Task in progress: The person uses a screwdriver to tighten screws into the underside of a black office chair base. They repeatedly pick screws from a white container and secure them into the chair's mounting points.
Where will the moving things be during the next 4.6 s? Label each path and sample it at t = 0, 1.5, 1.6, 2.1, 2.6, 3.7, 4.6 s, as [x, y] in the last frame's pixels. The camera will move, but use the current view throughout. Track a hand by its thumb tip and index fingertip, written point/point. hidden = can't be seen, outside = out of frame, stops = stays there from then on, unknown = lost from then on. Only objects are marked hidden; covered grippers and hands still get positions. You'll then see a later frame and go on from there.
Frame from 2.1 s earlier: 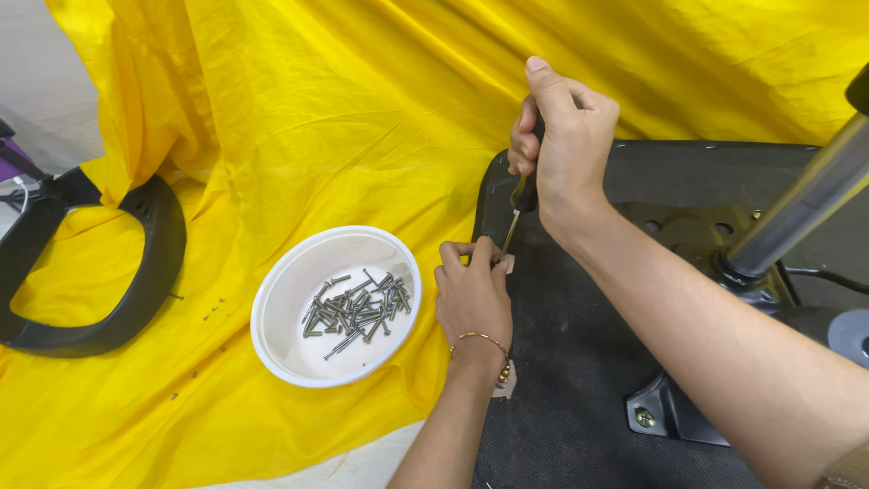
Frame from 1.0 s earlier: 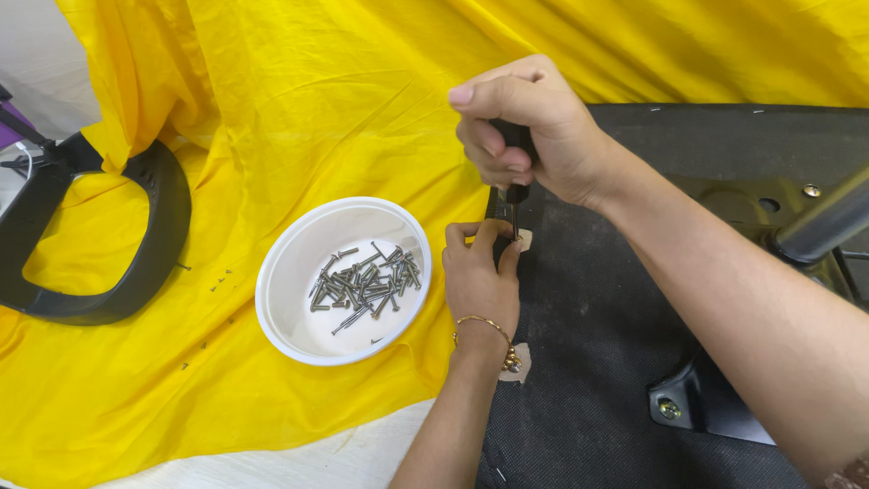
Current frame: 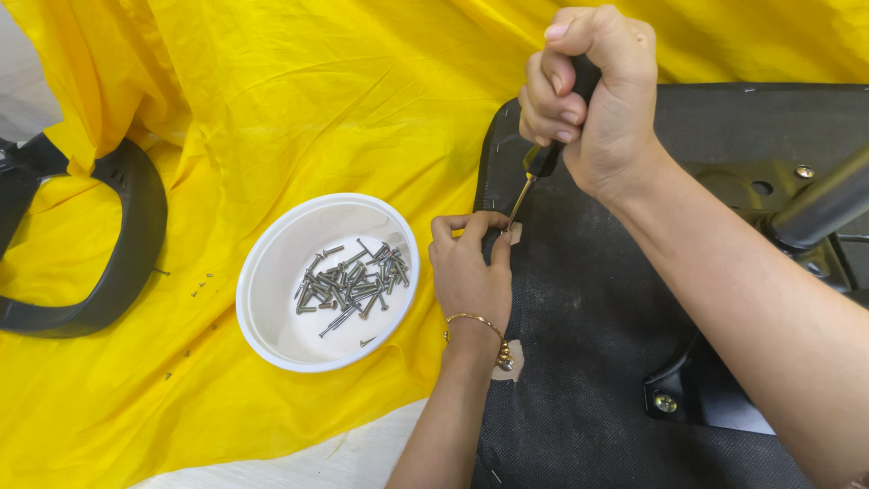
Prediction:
black-handled screwdriver: [550, 143] [516, 149] [520, 149] [496, 85] [473, 75] [547, 63] [536, 156]
right hand: [565, 28]/[580, 86] [491, 58]/[513, 111] [499, 59]/[519, 115] [456, 76]/[469, 127] [438, 39]/[452, 95] [505, 24]/[512, 100] [521, 41]/[549, 118]

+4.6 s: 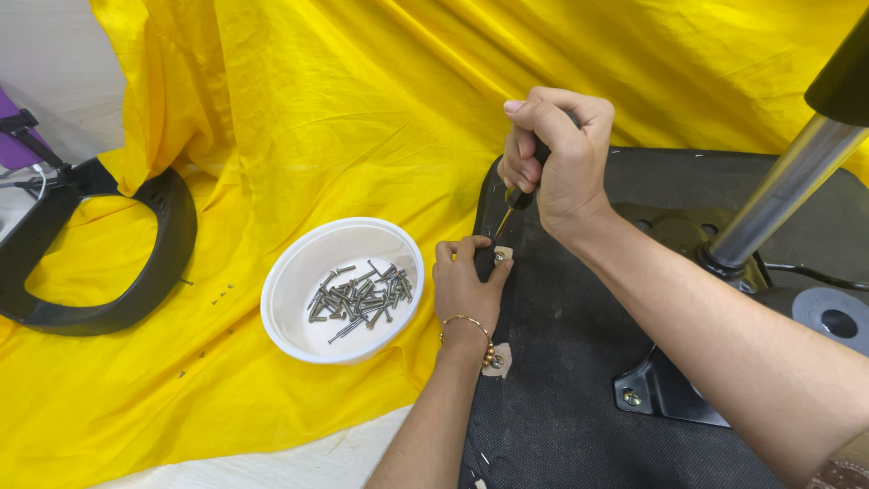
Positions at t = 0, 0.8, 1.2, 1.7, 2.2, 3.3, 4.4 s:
black-handled screwdriver: [527, 182] [519, 196] [508, 194] [517, 142] [534, 169] [518, 180] [475, 192]
right hand: [519, 106]/[536, 157] [500, 132]/[527, 170] [486, 119]/[511, 164] [486, 99]/[490, 165] [588, 82]/[538, 121] [500, 174]/[508, 152] [464, 220]/[467, 146]

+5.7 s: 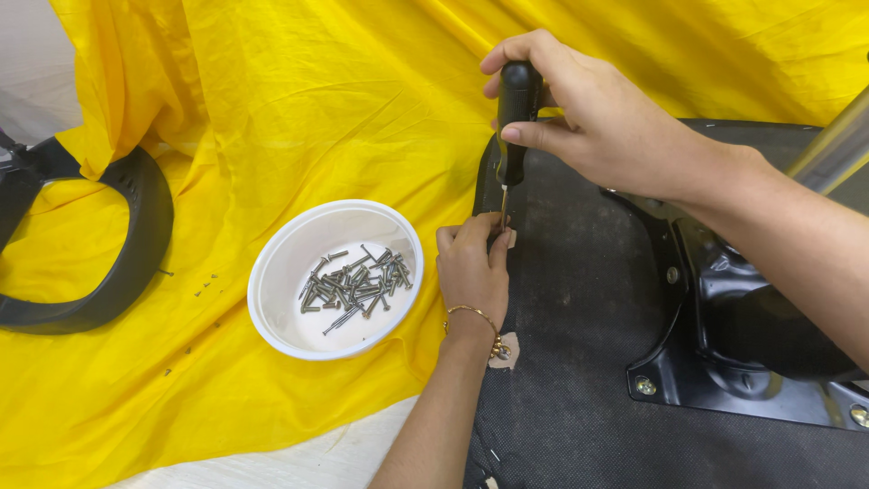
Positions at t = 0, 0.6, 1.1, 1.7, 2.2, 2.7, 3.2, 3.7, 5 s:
black-handled screwdriver: [515, 139] [525, 135] [522, 145] [511, 153] [521, 142] [529, 155] [513, 160] [521, 153] [623, 334]
left hand: [510, 235]/[503, 223] [507, 242]/[502, 218] [507, 243]/[502, 219] [509, 233]/[506, 223] [506, 229]/[504, 215] [519, 237]/[502, 202] [529, 190]/[505, 171] [526, 191]/[500, 170] [549, 314]/[556, 283]
right hand: [502, 135]/[488, 65] [514, 133]/[504, 61] [508, 144]/[493, 75] [494, 166]/[487, 86] [498, 158]/[505, 85] [492, 156]/[493, 133] [460, 101]/[523, 161] [520, 75]/[526, 146] [595, 298]/[571, 354]

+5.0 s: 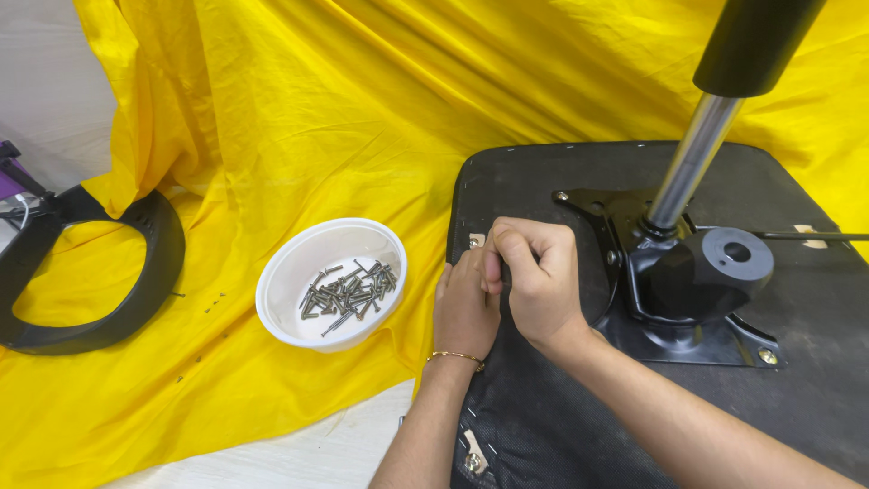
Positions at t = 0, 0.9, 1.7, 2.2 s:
black-handled screwdriver: [523, 255] [560, 313] [634, 365] [647, 370]
left hand: [494, 279]/[496, 254] [485, 283]/[456, 248] [474, 343]/[458, 306] [488, 407]/[459, 360]
right hand: [501, 233]/[493, 276] [565, 270]/[560, 334] [620, 298]/[614, 373] [696, 278]/[685, 350]

